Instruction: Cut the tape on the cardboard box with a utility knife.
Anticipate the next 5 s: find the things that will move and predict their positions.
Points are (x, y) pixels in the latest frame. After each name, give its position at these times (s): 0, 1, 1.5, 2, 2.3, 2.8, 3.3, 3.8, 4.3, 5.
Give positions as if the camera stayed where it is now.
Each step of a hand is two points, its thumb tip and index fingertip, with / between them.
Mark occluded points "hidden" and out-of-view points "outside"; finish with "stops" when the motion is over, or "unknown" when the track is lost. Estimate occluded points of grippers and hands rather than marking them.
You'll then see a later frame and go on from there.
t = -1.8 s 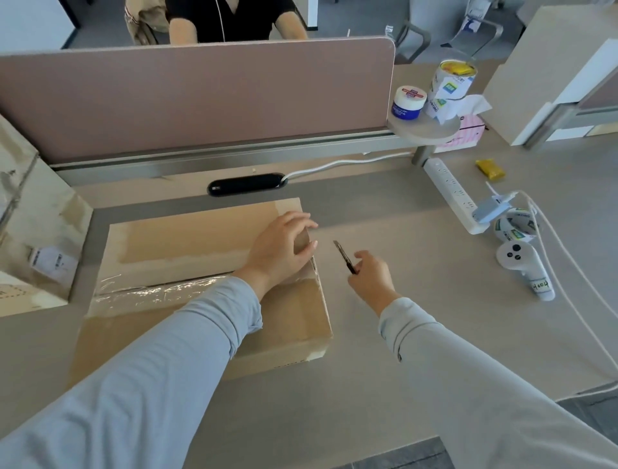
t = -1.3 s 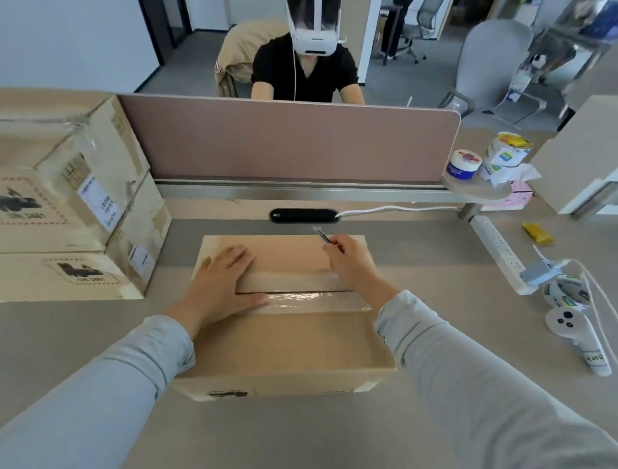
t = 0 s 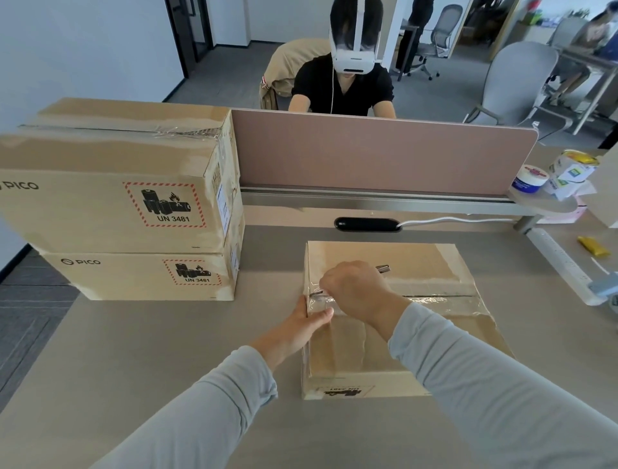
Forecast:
slim utility knife: (351, 281) (389, 284) (419, 285) (429, 287) (423, 291) (425, 296) (422, 296) (423, 281) (430, 278) (458, 285)
left hand: (335, 309)/(323, 294) (337, 307)/(334, 309) (368, 303)/(368, 311) (374, 294)/(376, 295) (369, 297)/(361, 283) (364, 299)/(362, 300) (355, 312)/(361, 304) (372, 288)/(370, 274) (348, 307)/(359, 306) (360, 306)/(366, 305)
right hand: (337, 285)/(328, 287) (377, 284)/(362, 283) (432, 331)/(415, 316) (431, 322)/(421, 309) (423, 327)/(415, 314) (422, 338)/(412, 322) (412, 295)/(399, 291) (434, 321)/(420, 315) (421, 289)/(418, 305) (453, 309)/(445, 312)

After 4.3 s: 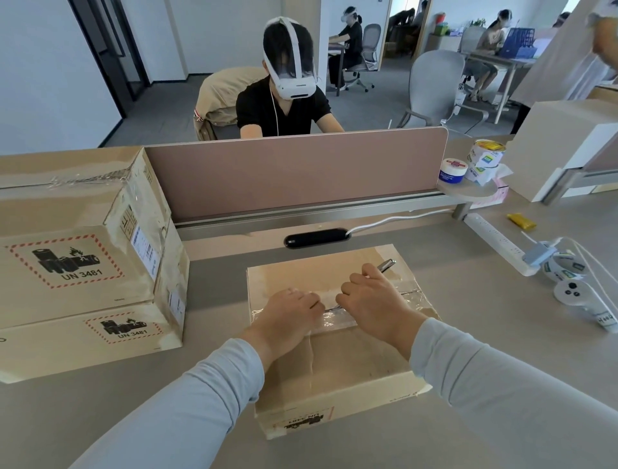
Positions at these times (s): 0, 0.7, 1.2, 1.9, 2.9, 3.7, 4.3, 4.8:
brown cardboard box: (338, 338) (341, 340) (349, 337) (355, 329) (348, 329) (346, 322) stops
slim utility knife: (363, 285) (393, 285) (426, 277) (453, 270) (440, 306) (453, 312) (436, 279) (443, 269)
left hand: (296, 329)/(307, 326) (308, 326)/(314, 324) (345, 316)/(334, 314) (394, 296)/(393, 284) (399, 298)/(392, 306) (405, 292)/(402, 282) (393, 293)/(401, 288) (387, 299)/(398, 293)
right hand: (359, 297)/(362, 313) (396, 310)/(389, 314) (424, 293)/(420, 304) (463, 295)/(453, 300) (404, 299)/(421, 295) (416, 296)/(437, 300) (425, 275)/(426, 279) (422, 269)/(424, 279)

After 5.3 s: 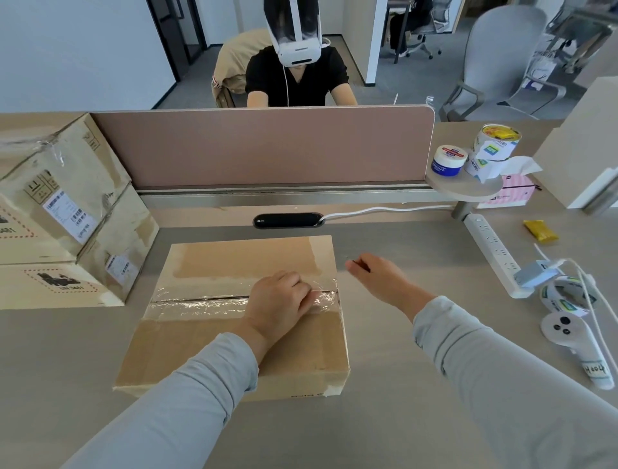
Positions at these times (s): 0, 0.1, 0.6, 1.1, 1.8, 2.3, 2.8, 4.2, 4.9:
brown cardboard box: (239, 317) (240, 318) (242, 318) (241, 317) (240, 318) (248, 312) (256, 300) (263, 379) (256, 355)
slim utility knife: (364, 267) (349, 266) (341, 265) (346, 271) (369, 278) (362, 268) (356, 258) (356, 369) (366, 330)
left hand: (313, 290)/(301, 300) (303, 293)/(297, 302) (304, 286)/(294, 293) (323, 291)/(320, 293) (325, 290)/(320, 292) (326, 270)/(323, 275) (288, 260)/(288, 238) (230, 365)/(196, 347) (287, 354)/(291, 347)
right hand: (346, 262)/(358, 276) (326, 274)/(345, 274) (319, 280)/(339, 271) (329, 269)/(347, 280) (341, 283)/(347, 286) (370, 263)/(372, 285) (332, 266)/(347, 269) (344, 370)/(360, 364) (347, 331)/(370, 322)

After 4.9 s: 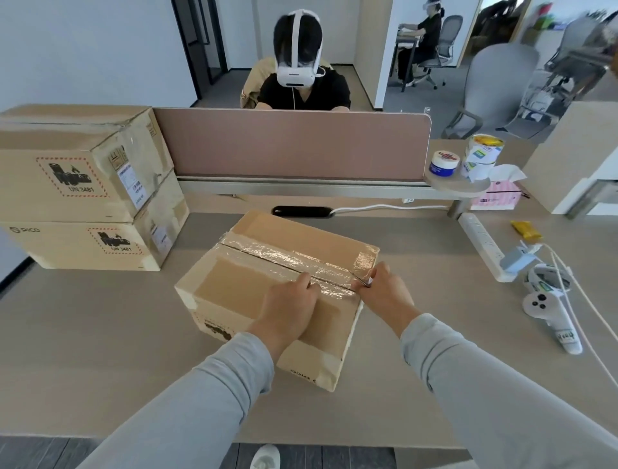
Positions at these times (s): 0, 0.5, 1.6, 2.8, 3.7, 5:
brown cardboard box: (280, 295) (265, 266) (255, 266) (248, 262) (249, 260) (252, 265)
slim utility knife: (370, 281) (339, 236) (339, 245) (354, 234) (350, 230) (331, 229)
left hand: (306, 292)/(308, 290) (292, 259)/(278, 245) (294, 244)/(297, 233) (310, 240)/(312, 240) (310, 238)/(312, 237) (290, 238)/(287, 242)
right hand: (354, 280)/(373, 277) (329, 233)/(335, 232) (309, 252)/(328, 247) (345, 230)/(341, 235) (337, 231)/(339, 236) (312, 241)/(326, 231)

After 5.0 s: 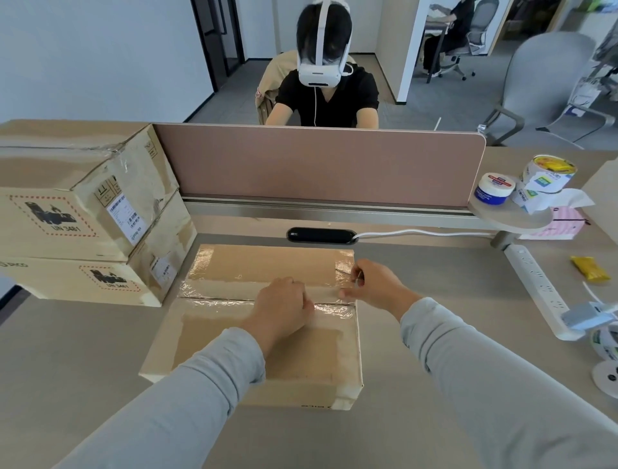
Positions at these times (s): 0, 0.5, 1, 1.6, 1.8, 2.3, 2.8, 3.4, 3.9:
brown cardboard box: (263, 324) (260, 323) (259, 324) (258, 324) (258, 324) (258, 324) (258, 324) (266, 321) (250, 345)
slim utility knife: (358, 278) (366, 283) (381, 286) (381, 289) (381, 289) (382, 297) (380, 301) (371, 339) hidden
left hand: (309, 291)/(304, 294) (335, 302)/(333, 306) (343, 304)/(335, 309) (342, 302)/(336, 305) (341, 302)/(335, 303) (342, 304)/(335, 305) (344, 301)/(335, 303) (295, 298)/(291, 259) (283, 324)/(280, 281)
right hand: (335, 294)/(352, 280) (343, 282)/(361, 286) (359, 291)/(378, 292) (357, 294)/(375, 297) (358, 295)/(376, 296) (360, 299)/(380, 301) (373, 295)/(385, 305) (372, 336)/(363, 330) (371, 365)/(361, 364)

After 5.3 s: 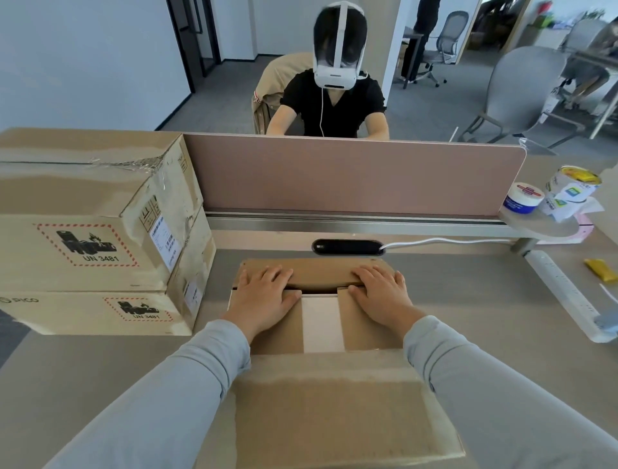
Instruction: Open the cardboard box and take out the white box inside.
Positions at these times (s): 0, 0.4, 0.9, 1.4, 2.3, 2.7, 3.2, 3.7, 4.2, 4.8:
brown cardboard box: (323, 348) (321, 349) (329, 394) outside (326, 450) (313, 464) (314, 467) outside (311, 448) (305, 438)
left hand: (298, 289)/(291, 266) (300, 294)/(293, 272) (307, 334)/(294, 363) outside outside outside outside/(292, 447) outside/(183, 451) outside/(208, 424) (246, 436)/(172, 412)
right hand: (350, 284)/(351, 267) (357, 287)/(349, 278) (374, 343)/(397, 370) outside outside outside/(354, 466) outside/(329, 413) (460, 445)/(445, 420) (389, 442)/(403, 415) (386, 421)/(403, 381)

